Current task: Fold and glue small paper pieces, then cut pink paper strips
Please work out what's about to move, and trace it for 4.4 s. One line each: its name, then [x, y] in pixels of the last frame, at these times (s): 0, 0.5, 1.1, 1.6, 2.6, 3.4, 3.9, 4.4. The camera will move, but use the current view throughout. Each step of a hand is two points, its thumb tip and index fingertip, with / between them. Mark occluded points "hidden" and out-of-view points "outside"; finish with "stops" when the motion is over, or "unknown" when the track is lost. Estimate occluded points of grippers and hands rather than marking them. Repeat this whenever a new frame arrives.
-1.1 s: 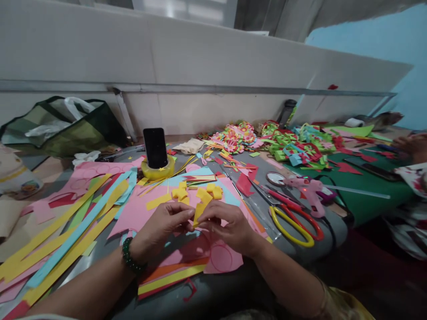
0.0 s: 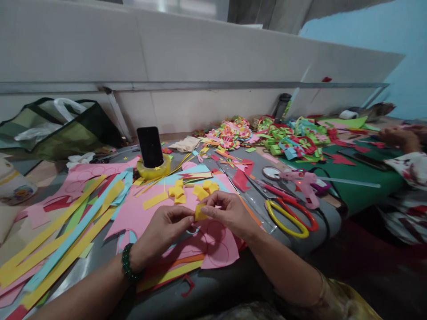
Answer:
small yellow paper piece: [201, 212] [201, 215] [201, 217] [195, 216] [174, 192] stops
small yellow paper piece: [155, 201] [155, 201] [155, 201] [155, 201] hidden [157, 197] [192, 220] [188, 223]
left hand: [200, 218]/[204, 222] [198, 220]/[203, 226] [198, 224]/[204, 229] [193, 218]/[192, 221] [172, 190]/[171, 192] [158, 199]/[149, 199] [186, 220]/[189, 220] [184, 218]/[184, 216]
right hand: [201, 209]/[208, 210] [200, 211]/[206, 204] [199, 213]/[205, 205] [202, 209]/[206, 202] [351, 200]/[328, 200] [332, 201]/[335, 200] [294, 181]/[301, 189] unknown

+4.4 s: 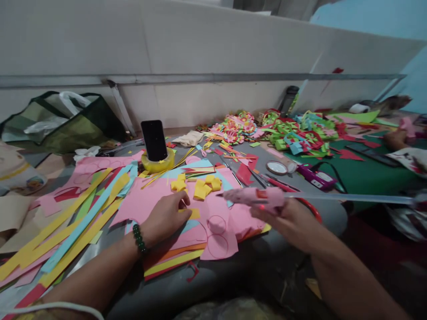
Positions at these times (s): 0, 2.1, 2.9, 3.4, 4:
small yellow paper piece: [193, 214] [183, 194] [196, 198] [199, 194] [158, 178]
left hand: [189, 210]/[189, 208] [188, 191]/[185, 193] [197, 198]/[194, 200] [200, 201]/[200, 205] [159, 179]/[157, 177]

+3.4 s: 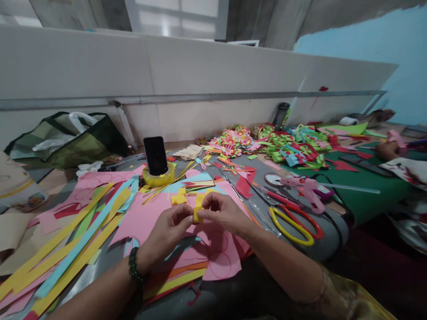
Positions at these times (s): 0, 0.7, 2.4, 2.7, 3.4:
small yellow paper piece: [198, 209] [159, 194] hidden hidden hidden
left hand: [199, 216]/[200, 220] [159, 194]/[157, 192] unknown
right hand: [197, 212]/[203, 210] [216, 248]/[214, 256] unknown

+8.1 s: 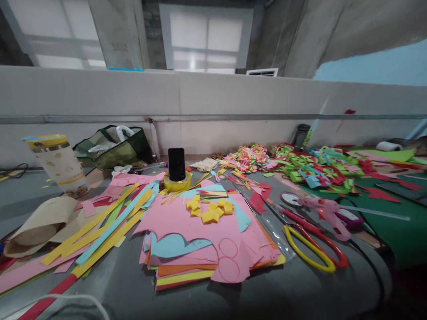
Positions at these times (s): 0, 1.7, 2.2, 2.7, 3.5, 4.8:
long light blue paper strips: [114, 228] [114, 228] [130, 202] [144, 206] [181, 216] [133, 239]
long yellow paper strip: hidden hidden hidden hidden [187, 180] [193, 222]

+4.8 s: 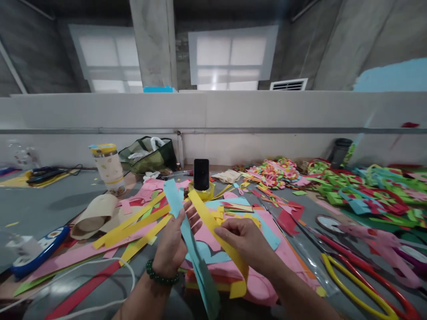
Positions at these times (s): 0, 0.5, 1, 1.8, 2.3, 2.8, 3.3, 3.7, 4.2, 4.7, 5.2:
long light blue paper strips: [188, 237] [153, 236] [144, 190] [230, 230] [225, 238] [225, 240] [228, 240] [227, 244] [213, 234] [210, 225] [212, 228]
long yellow paper strip: [219, 234] [181, 245] [150, 223] stops
left hand: [188, 207]/[192, 201] [177, 205]/[164, 211] [164, 167]/[166, 175] [246, 209]/[245, 217] [240, 211]/[241, 216] [239, 211]/[241, 218] [242, 217]/[243, 224] [240, 218]/[246, 223] [208, 192]/[211, 190] [199, 189]/[202, 186] [198, 187]/[202, 185]
right hand: [213, 227]/[219, 242] [210, 234]/[205, 225] [252, 237]/[241, 233] [237, 197]/[242, 178] [235, 197]/[232, 192] [235, 196]/[233, 197] [238, 194]/[236, 194] [236, 193]/[234, 195] [219, 221]/[206, 217] [214, 226]/[208, 229] [215, 230]/[209, 233]

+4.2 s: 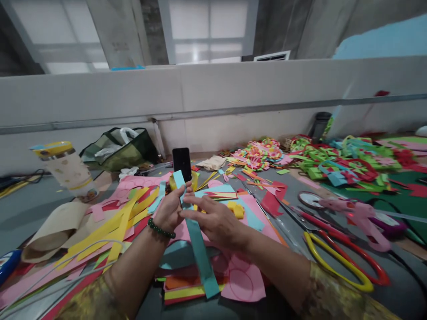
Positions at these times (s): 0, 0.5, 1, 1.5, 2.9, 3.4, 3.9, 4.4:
long light blue paper strips: [194, 231] [191, 223] [191, 226] [200, 244] [198, 253] [176, 223] [79, 229] [58, 214]
left hand: [187, 185]/[190, 183] [179, 183]/[180, 179] [177, 180]/[180, 178] [211, 196]/[212, 201] [204, 189]/[207, 199] [191, 191]/[176, 196] [115, 184]/[115, 184] [134, 188]/[133, 184]
right hand: [198, 218]/[183, 216] [191, 225]/[186, 230] [194, 229]/[186, 234] [210, 187]/[213, 191] [214, 186]/[219, 192] [220, 180]/[219, 182] [205, 196]/[206, 197] [203, 207]/[201, 209]

